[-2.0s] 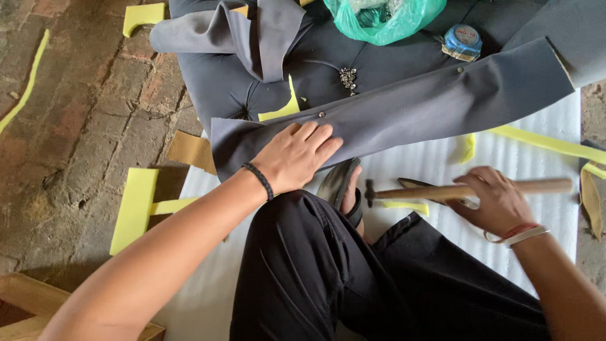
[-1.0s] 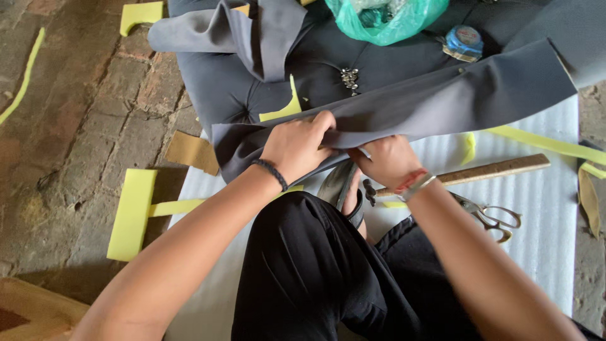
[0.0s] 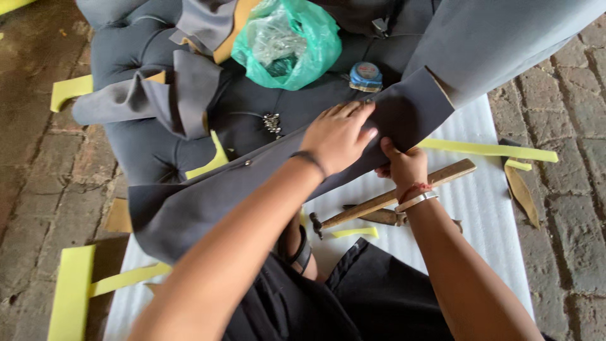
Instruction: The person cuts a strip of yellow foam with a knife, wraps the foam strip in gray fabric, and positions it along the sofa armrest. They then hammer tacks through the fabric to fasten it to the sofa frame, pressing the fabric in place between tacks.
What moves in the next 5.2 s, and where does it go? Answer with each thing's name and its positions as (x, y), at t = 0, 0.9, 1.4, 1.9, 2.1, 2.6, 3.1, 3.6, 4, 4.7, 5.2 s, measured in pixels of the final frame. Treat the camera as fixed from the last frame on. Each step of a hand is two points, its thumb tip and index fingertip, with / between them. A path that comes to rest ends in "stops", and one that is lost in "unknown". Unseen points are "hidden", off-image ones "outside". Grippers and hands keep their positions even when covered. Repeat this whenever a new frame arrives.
large metal scissors: (396, 217) (411, 220) (428, 226) (445, 249) (366, 289) (317, 308) (292, 291) (275, 296) (286, 300) (512, 185) (470, 143)
long gray fabric strip: (298, 163) (311, 155) (331, 144) (332, 141) (332, 142) (329, 146) (322, 154) (327, 149) (326, 151) (296, 152) (298, 166)
left hand: (373, 135)/(371, 109) (330, 171)/(332, 130) (252, 208)/(254, 176) (216, 197)/(209, 173) (213, 196)/(210, 175) (256, 194)/(266, 185) (250, 213)/(263, 212) (251, 211)/(267, 209) (247, 213)/(260, 211) (397, 143)/(400, 144) (411, 156)/(415, 159)
right hand: (385, 137)/(383, 147) (452, 241)/(441, 223) (445, 241)/(460, 237) (462, 263)/(489, 271) (405, 267)/(413, 288) (339, 318)/(343, 340) (306, 310)/(313, 327) (293, 302)/(302, 326) (300, 311)/(312, 334) (535, 211)/(543, 213) (523, 175)/(515, 161)

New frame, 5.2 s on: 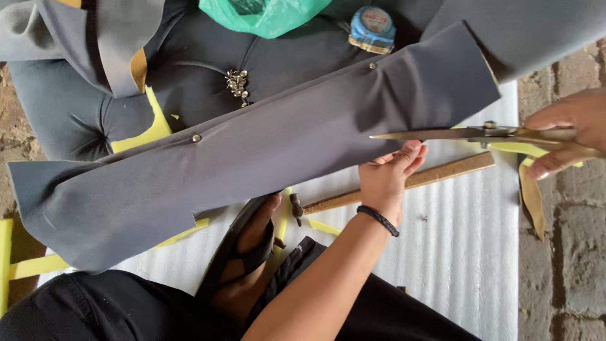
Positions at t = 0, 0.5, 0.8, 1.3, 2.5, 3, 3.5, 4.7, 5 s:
large metal scissors: (489, 134) (489, 131) (468, 131) (474, 130) (388, 159) (380, 158) (369, 159) (438, 219) (377, 281)
long gray fabric strip: (279, 140) (284, 146) (290, 147) (295, 136) (303, 132) (306, 130) (308, 133) (297, 122) (295, 117)
gray fabric offcut with tan backing: hidden hidden hidden hidden (325, 189) (286, 199) (292, 206) (331, 286) (331, 286)
left hand: (414, 142)/(418, 146) (425, 146)/(420, 140) (433, 161)/(428, 157) (374, 155)/(379, 166) (383, 188)/(371, 171) (296, 186)/(322, 187) (307, 196)/(327, 196) (244, 148)/(231, 104) (243, 161)/(242, 122)
right hand: (537, 175)/(528, 157) (550, 164)/(543, 149) (523, 163)/(508, 145) (514, 169)/(505, 151) (435, 186)/(435, 167) (431, 180)/(437, 164) (421, 182)/(431, 162) (460, 244)/(459, 230) (309, 183)/(289, 144)

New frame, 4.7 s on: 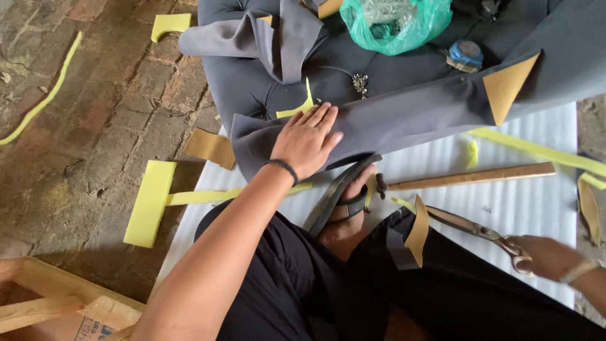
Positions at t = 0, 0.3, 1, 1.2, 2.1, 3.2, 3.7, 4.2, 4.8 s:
large metal scissors: (487, 233) (433, 219) stops
small metal tack: hidden hidden hidden hidden hidden (384, 73) (354, 133) (352, 142) (346, 138)
left hand: (343, 134)/(338, 100) (335, 146)/(340, 116) (332, 135)/(340, 112) (327, 132)/(337, 113) (326, 157)/(335, 135) (349, 163)/(351, 139) (343, 160)/(348, 145) (345, 144)/(344, 142) (351, 145)/(344, 136)
right hand: (508, 260)/(507, 248) (387, 169)/(377, 135) (356, 136)/(351, 120) (358, 131)/(354, 119) (360, 150)/(350, 141) (385, 64)/(388, 65) (362, 132)/(358, 132) (358, 136)/(358, 141) (354, 137)/(351, 139)

